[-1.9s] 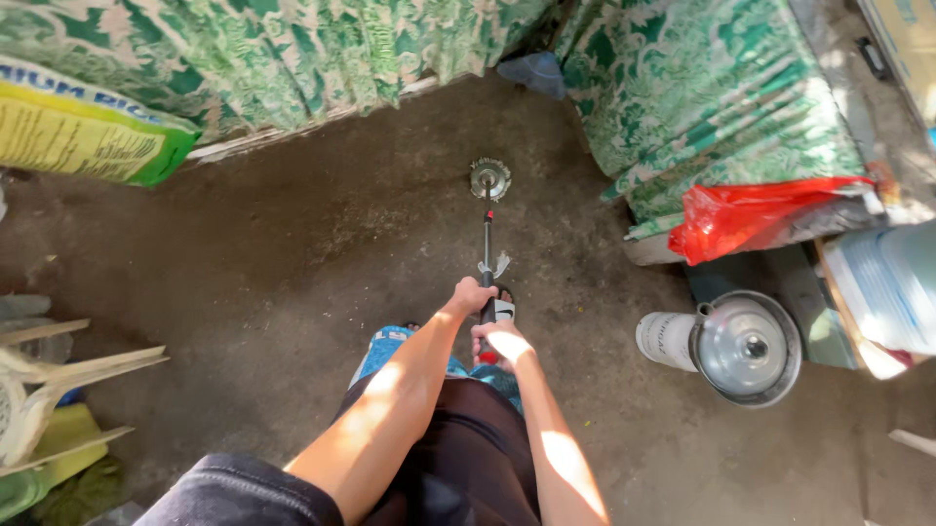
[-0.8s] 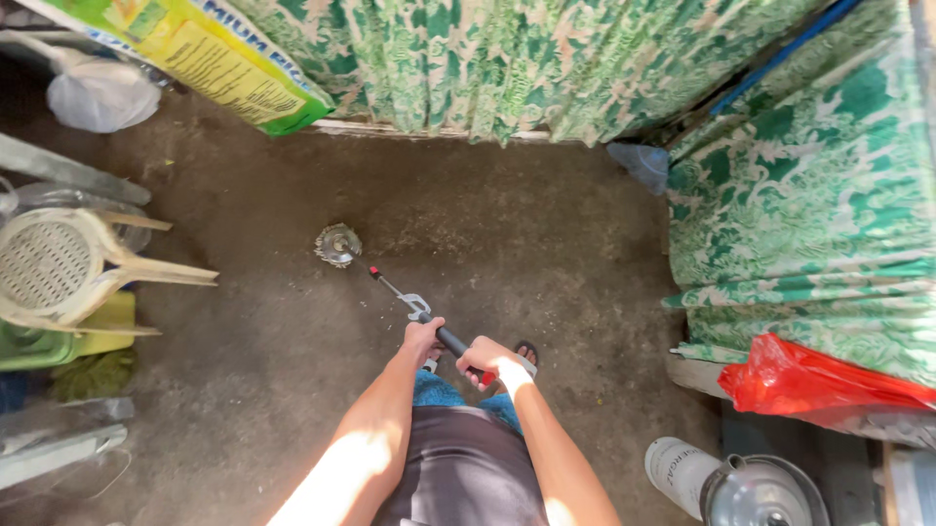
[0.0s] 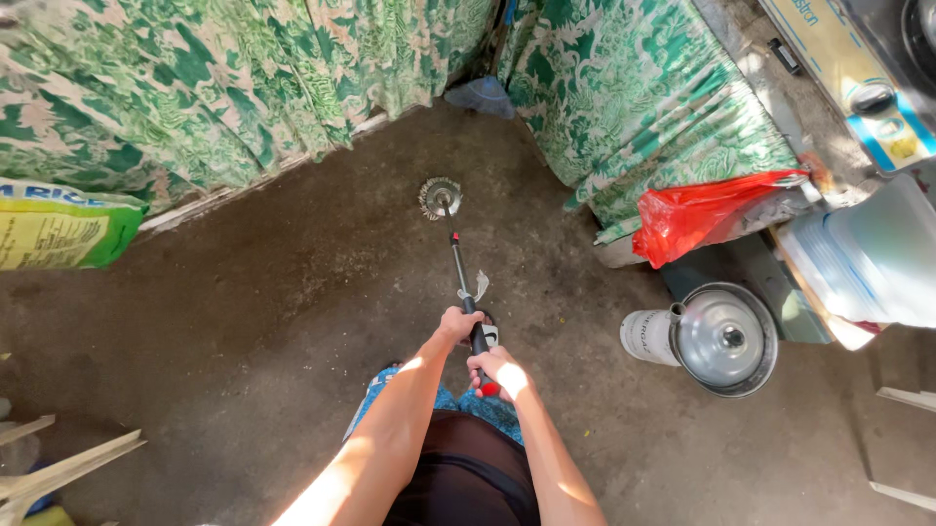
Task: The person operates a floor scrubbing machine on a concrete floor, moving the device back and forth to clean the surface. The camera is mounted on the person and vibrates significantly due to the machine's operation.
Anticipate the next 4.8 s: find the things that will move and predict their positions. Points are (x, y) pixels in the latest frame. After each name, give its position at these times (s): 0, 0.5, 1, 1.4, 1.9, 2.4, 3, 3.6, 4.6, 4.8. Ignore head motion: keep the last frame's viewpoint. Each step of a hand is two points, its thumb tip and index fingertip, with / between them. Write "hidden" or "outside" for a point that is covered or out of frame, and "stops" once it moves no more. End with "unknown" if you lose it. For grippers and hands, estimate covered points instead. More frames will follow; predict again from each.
spin mop with black and red handle: (461, 267) (361, 288) (266, 368) (301, 324) (440, 251) (461, 278) (272, 368) (319, 322) (426, 273) (354, 292)
left hand: (483, 313)/(478, 320) (398, 324)/(394, 336) (339, 362)/(339, 372) (377, 324)/(376, 334) (479, 305)/(474, 310) (477, 332)/(470, 336) (348, 376)/(346, 385) (393, 332)/(391, 341) (451, 315)/(443, 323) (394, 327)/(390, 337)
right hand: (469, 366)/(473, 366) (390, 380)/(396, 386) (357, 408)/(363, 409) (398, 372)/(402, 371) (472, 348)/(476, 352) (445, 368)/(446, 374) (358, 427)/(366, 429) (412, 381)/(418, 381) (426, 365)/(428, 371) (382, 382)/(389, 388)

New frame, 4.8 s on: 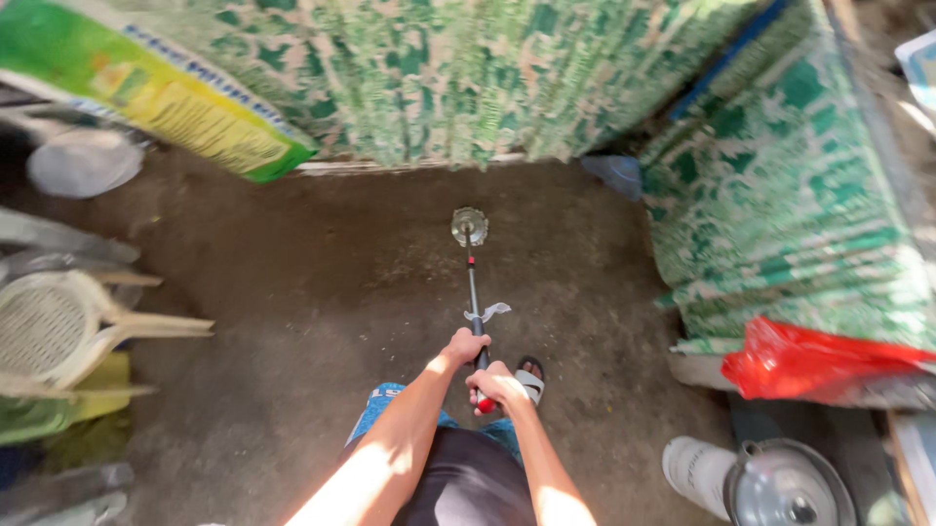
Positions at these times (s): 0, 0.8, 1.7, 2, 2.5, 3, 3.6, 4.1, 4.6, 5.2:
spin mop with black and red handle: (474, 292) (375, 332) (626, 345) (572, 322) (484, 295) (498, 277) (621, 302) (534, 309) (464, 301) (580, 321)
left hand: (492, 338)/(482, 346) (442, 353)/(439, 361) (547, 472)/(568, 473) (487, 478)/(515, 475) (405, 492)/(443, 454) (463, 483)/(499, 455) (485, 498)/(495, 488) (457, 504)/(466, 477) (430, 370)/(425, 376) (602, 359)/(593, 362)
right hand: (469, 382)/(473, 391) (458, 404)/(466, 407) (600, 437)/(601, 450) (549, 413)/(550, 421) (500, 390)/(503, 390) (525, 371)/(529, 372) (600, 378)/(604, 381) (520, 397)/(522, 401) (485, 391)/(489, 395) (602, 425)/(608, 427)

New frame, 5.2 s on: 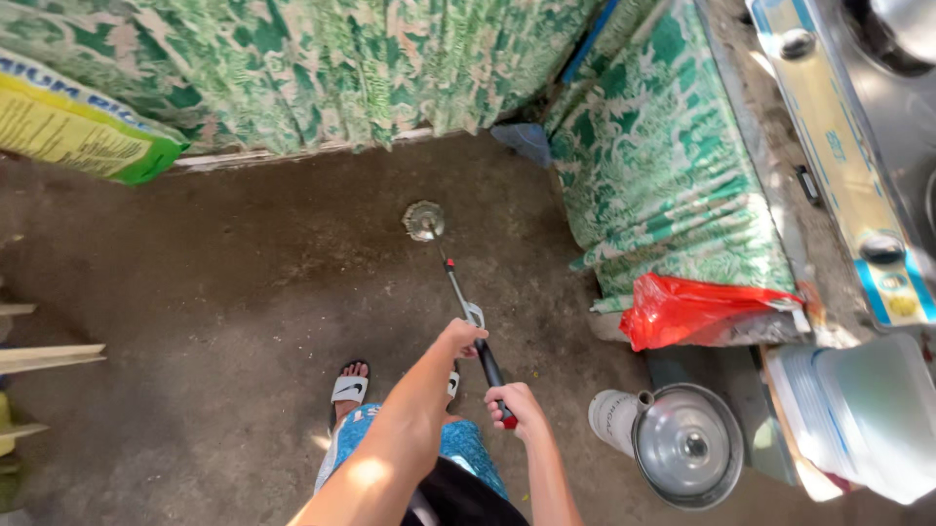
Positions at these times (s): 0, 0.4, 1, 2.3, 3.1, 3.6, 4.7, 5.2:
spin mop with black and red handle: (461, 298) (496, 302) (347, 311) (491, 311) (361, 316) (282, 336) (459, 326) (304, 315)
left hand: (491, 330)/(483, 335) (507, 343)/(500, 354) (376, 344)/(373, 352) (506, 363)/(501, 361) (382, 358)/(379, 359) (338, 356)/(341, 361) (474, 367)/(469, 374) (344, 348)/(345, 358)
right hand: (488, 397)/(493, 398) (498, 409)/(502, 410) (363, 411)/(370, 419) (483, 411)/(487, 418) (358, 411)/(360, 417) (336, 420)/(340, 423) (446, 418)/(448, 424) (319, 409)/(323, 414)

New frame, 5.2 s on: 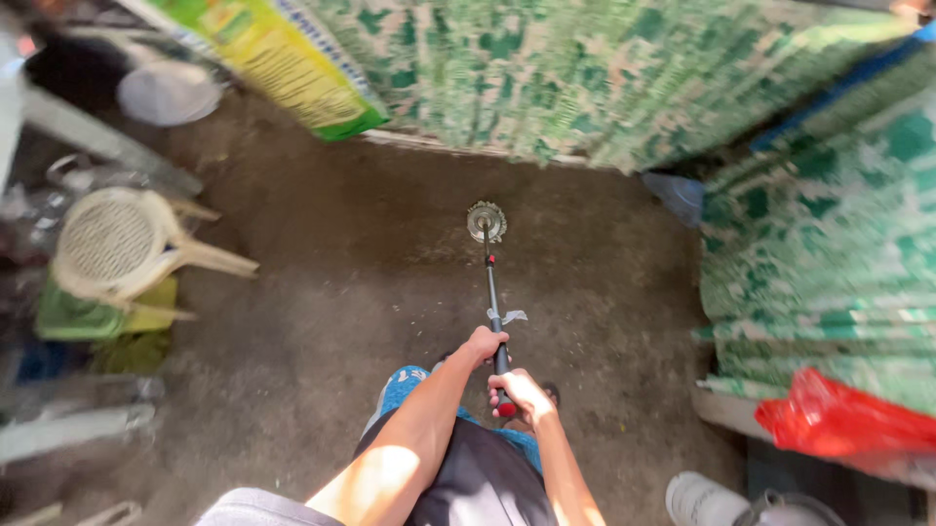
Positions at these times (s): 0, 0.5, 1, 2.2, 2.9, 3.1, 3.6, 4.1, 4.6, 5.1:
spin mop with black and red handle: (493, 292) (420, 333) (565, 360) (464, 370) (496, 405) (573, 451) (674, 502) (539, 472) (383, 492) (506, 520)
left hand: (510, 334)/(506, 344) (440, 351)/(459, 366) (573, 406)/(584, 419) (375, 402)/(388, 398) (526, 458)/(519, 459) (595, 505)/(583, 513) (637, 496)/(643, 492) (502, 497)/(500, 495) (423, 509)/(426, 513) outside
right hand: (490, 382)/(493, 388) (480, 421)/(484, 427) (584, 467)/(586, 478) (463, 471)/(466, 480) outside outside outside outside outside outside

